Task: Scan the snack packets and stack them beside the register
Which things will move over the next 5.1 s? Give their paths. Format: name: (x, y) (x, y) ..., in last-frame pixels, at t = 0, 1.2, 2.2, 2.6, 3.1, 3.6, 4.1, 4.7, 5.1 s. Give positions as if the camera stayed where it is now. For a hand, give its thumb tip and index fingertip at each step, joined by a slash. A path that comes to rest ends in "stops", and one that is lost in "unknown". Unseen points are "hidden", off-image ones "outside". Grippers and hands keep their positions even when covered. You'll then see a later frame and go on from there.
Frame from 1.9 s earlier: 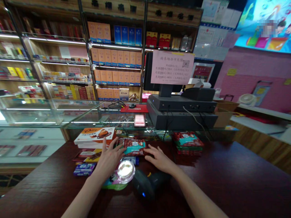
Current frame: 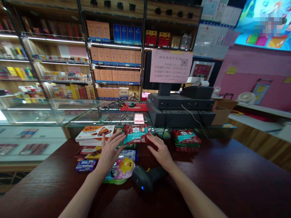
red and teal snack packet: (135, 134) (137, 143) (138, 146) (137, 147) (136, 147) (131, 143) (130, 143) (127, 141) (127, 141)
black handheld barcode scanner: (148, 177) (148, 177) (148, 177) (148, 177) (148, 177) (148, 177) (148, 177) (148, 178) (148, 170)
left hand: (123, 146)/(126, 136) (126, 144)/(125, 142) (130, 156)/(130, 133) (128, 153)/(131, 134) (128, 153)/(131, 134) (124, 150)/(127, 132) (122, 150)/(125, 132) (119, 149)/(122, 131) (118, 149)/(122, 131)
right hand: (149, 146)/(145, 136) (149, 141)/(150, 143) (149, 140)/(151, 143) (147, 141)/(149, 145) (147, 141)/(149, 144) (150, 140)/(148, 137) (158, 154)/(154, 147) (158, 185)/(146, 162) (156, 179)/(148, 159)

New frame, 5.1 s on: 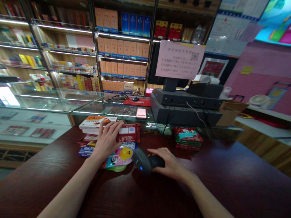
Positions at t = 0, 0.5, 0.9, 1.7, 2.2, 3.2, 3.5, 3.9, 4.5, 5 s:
red and teal snack packet: (127, 133) (128, 133) (128, 133) (128, 133) (136, 136) (144, 139) (147, 137) (148, 138) (165, 135) (183, 131)
black handheld barcode scanner: (146, 161) (149, 151) (149, 152) (146, 171) (146, 167) stops
left hand: (119, 139)/(124, 123) (120, 139)/(124, 123) (120, 139)/(124, 124) (120, 138)/(124, 123) (127, 140)/(131, 125) (134, 144)/(138, 127) (134, 140)/(140, 129) (133, 137)/(137, 135) (150, 137)/(153, 138) (171, 135)/(173, 135)
right hand: (153, 170)/(147, 151) (154, 160)/(152, 147) (153, 162)/(151, 148) (155, 180)/(147, 164) (155, 147)/(152, 139) (154, 142)/(154, 144) (158, 139)/(157, 142) (160, 143)/(159, 137) (176, 146)/(176, 134) (194, 144)/(193, 130)

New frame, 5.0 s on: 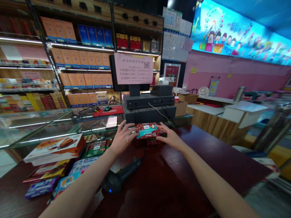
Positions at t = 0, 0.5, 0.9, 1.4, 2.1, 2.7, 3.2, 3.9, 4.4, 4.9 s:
red and teal snack packet: (146, 130) (153, 128) stops
left hand: (136, 136)/(138, 136) (145, 132)/(146, 132) (146, 132)/(147, 133) (146, 132)/(148, 133) (146, 134)/(148, 133) (138, 135)/(142, 133) (122, 139)/(126, 138) (100, 147)/(105, 144) (94, 154)/(97, 147) (94, 155)/(92, 153)
right hand: (156, 138)/(156, 127) (161, 133)/(160, 124) (162, 133)/(160, 124) (162, 133)/(161, 125) (163, 132)/(161, 124) (160, 132)/(158, 123) (147, 138)/(144, 128) (126, 147)/(122, 136) (112, 156)/(109, 143) (107, 158)/(104, 146)

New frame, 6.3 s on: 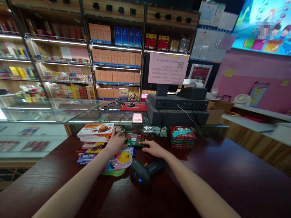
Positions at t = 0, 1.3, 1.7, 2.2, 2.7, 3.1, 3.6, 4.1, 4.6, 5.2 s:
red and green snack packet: (134, 140) (139, 131) (139, 131) (138, 138) (138, 137) (139, 140) (141, 140) (139, 140) (137, 140) (125, 136)
left hand: (127, 144)/(128, 139) (128, 142)/(131, 133) (127, 142)/(131, 133) (127, 142)/(129, 139) (129, 140)/(127, 135) (131, 139)/(135, 130) (135, 148)/(135, 128) (132, 147)/(133, 128) (131, 147)/(133, 129) (119, 143)/(119, 127)
right hand: (143, 151)/(139, 143) (152, 145)/(147, 136) (153, 143)/(148, 138) (151, 144)/(149, 143) (151, 141)/(151, 141) (152, 137)/(153, 139) (153, 135)/(154, 138) (151, 137)/(152, 139) (152, 137)/(150, 133) (151, 145)/(149, 138)

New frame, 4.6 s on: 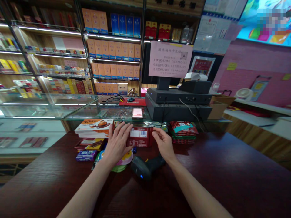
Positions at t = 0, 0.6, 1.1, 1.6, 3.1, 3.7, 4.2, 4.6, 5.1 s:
red and green snack packet: (139, 137) (125, 132) (124, 133) (122, 133) (122, 133) (122, 132) (126, 132) (134, 136) (140, 140)
black handheld barcode scanner: (146, 167) (146, 167) (147, 167) (146, 167) (145, 155) (145, 166) stops
left hand: (131, 143)/(133, 125) (119, 139)/(119, 123) (118, 140)/(118, 124) (116, 140)/(116, 124) (116, 139)/(116, 123) (116, 139)/(117, 122) (119, 139)/(120, 123) (126, 142)/(129, 125) (130, 145)/(135, 129)
right hand: (153, 132)/(151, 129) (152, 141)/(150, 133) (159, 171)/(148, 149) (156, 173)/(145, 155) (152, 165)/(144, 149) (156, 174)/(147, 159) (151, 165)/(146, 156) (151, 141)/(149, 134) (150, 141)/(153, 144)

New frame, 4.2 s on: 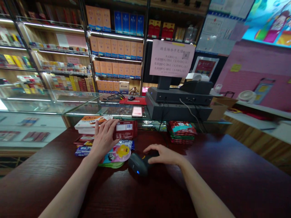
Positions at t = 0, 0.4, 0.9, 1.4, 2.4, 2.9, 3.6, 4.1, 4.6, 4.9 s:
red and green snack packet: (125, 130) (133, 134) (138, 138) (139, 137) (144, 134) (154, 131) (180, 127) (184, 126) stops
left hand: (117, 136)/(119, 120) (125, 140)/(128, 123) (128, 143)/(134, 127) (130, 141)/(133, 124) (130, 139)/(137, 133) (139, 136)/(145, 136) (169, 130)/(172, 131) (173, 129)/(177, 130) (176, 134)/(182, 129) (177, 133)/(181, 129)
right hand: (148, 163)/(144, 153) (149, 140)/(147, 133) (148, 140)/(151, 143) (148, 139)/(149, 142) (152, 134)/(152, 136) (162, 141)/(163, 129) (188, 136)/(188, 126) (192, 134)/(192, 125) stops

